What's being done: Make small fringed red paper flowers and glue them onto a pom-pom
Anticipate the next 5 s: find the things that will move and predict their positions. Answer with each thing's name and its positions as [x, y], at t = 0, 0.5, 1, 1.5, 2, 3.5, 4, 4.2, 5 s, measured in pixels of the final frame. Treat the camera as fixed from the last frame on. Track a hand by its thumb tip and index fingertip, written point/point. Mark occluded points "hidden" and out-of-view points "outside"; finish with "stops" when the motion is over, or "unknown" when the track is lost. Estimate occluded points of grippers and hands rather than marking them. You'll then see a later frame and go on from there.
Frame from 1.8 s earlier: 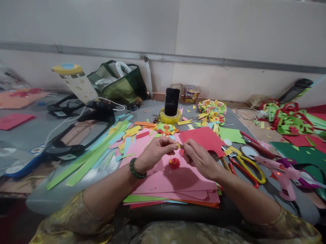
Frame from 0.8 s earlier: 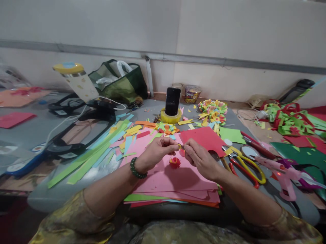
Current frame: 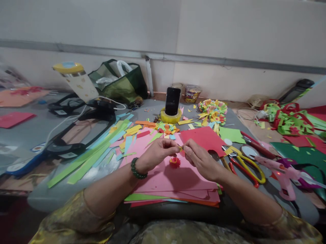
small metal thread snips: hidden hidden hidden hidden [179, 148] [192, 168] stops
right hand: [183, 145]/[186, 155] [183, 146]/[187, 155] [183, 145]/[186, 155] [183, 146]/[186, 155] [183, 147]/[188, 157] [182, 146]/[179, 145] [183, 144]/[178, 146] [183, 146]/[180, 147] [184, 146]/[180, 148]

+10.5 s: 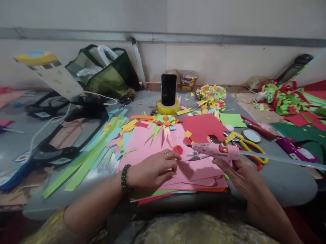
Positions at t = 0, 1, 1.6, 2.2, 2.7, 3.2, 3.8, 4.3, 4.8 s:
small yellow paper flower center: hidden hidden hidden hidden hidden hidden [172, 158] [171, 151] [177, 147]
pink hot glue gun: [219, 152] [198, 152] [199, 153] [199, 154] [204, 153] [321, 148] [289, 153] [286, 154] [286, 154]
left hand: [175, 172]/[174, 178] [172, 166]/[169, 174] [172, 165]/[169, 173] [171, 165]/[169, 172] [170, 165]/[169, 172] [171, 165]/[169, 171] [174, 159]/[170, 162] [172, 153]/[169, 155] [166, 149]/[174, 147]
right hand: [213, 157]/[204, 158] [198, 156]/[205, 169] [196, 158]/[204, 170] [198, 160]/[208, 172] [203, 159]/[213, 172] [310, 146]/[309, 163] [288, 161]/[295, 174] [177, 150]/[177, 148] [178, 145]/[180, 142]

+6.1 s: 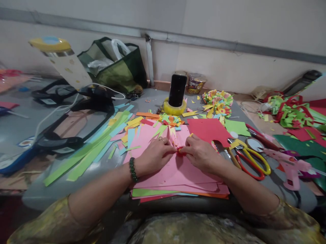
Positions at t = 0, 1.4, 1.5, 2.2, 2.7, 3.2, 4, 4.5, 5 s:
red fringed paper flower: [180, 150] [180, 151] [180, 151] [177, 150] [180, 144] [184, 141] [195, 132] [205, 121] [206, 123]
multicolored paper pom-pom with tails: [171, 121] [171, 121] [171, 121] [171, 121] [171, 121] [171, 122] [164, 109] [183, 131] [181, 136]
left hand: [173, 152]/[178, 154] [172, 151]/[177, 153] [172, 151]/[176, 153] [158, 130]/[159, 130] [163, 116]/[158, 114] [167, 114]/[164, 112] [158, 107]/[155, 99] [178, 136]/[175, 118] [177, 139]/[173, 122]
right hand: [185, 151]/[178, 153] [184, 149]/[177, 150] [184, 150]/[178, 152] [177, 151]/[182, 148] [181, 143]/[183, 145] [182, 145]/[182, 134] [194, 133]/[191, 134] [205, 117]/[204, 117] [205, 118]/[203, 122]

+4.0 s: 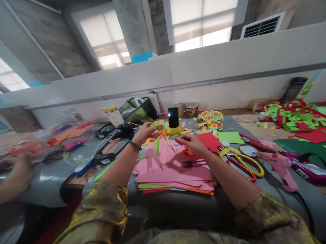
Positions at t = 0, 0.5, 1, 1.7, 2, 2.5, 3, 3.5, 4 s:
red fringed paper flower: [179, 140] [188, 133] [189, 134] [176, 147] [176, 146] [183, 138] [183, 136] [173, 144] [166, 140]
multicolored paper pom-pom with tails: [160, 129] [166, 138] [168, 143] [169, 154] [169, 154] [176, 153] stops
left hand: [157, 128]/[155, 124] [164, 142]/[163, 132] [165, 145]/[165, 136] [172, 171]/[173, 170] [170, 230]/[158, 237] [172, 154]/[172, 158] [182, 199]/[185, 202] [175, 145]/[172, 147] [163, 142]/[162, 144]
right hand: [175, 140]/[178, 142] [186, 130]/[187, 130] [185, 130]/[186, 133] [175, 144]/[174, 146] [175, 145]/[174, 146] [182, 136]/[181, 139] [183, 134]/[182, 138] [173, 144]/[175, 141] [177, 141]/[177, 139]

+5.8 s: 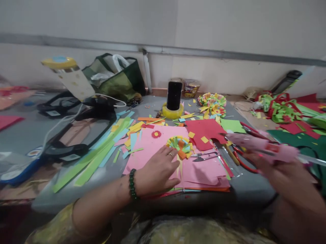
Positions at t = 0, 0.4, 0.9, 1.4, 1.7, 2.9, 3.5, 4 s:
pink hot glue gun: [265, 150] [199, 152] [197, 150] [201, 152] [200, 154] [200, 149] [197, 155] [196, 147]
left hand: [180, 180]/[176, 169] [181, 181]/[180, 169] [179, 182]/[179, 169] [180, 181]/[181, 166] [180, 181]/[181, 166] [179, 181]/[180, 166] [181, 180]/[178, 171] [180, 181]/[178, 170]
right hand: [238, 153]/[222, 145] [194, 156]/[193, 157] [193, 155]/[194, 159] [196, 155]/[193, 155] [196, 155]/[196, 156] [195, 154]/[191, 154] [193, 157]/[188, 155] [193, 153]/[191, 153]

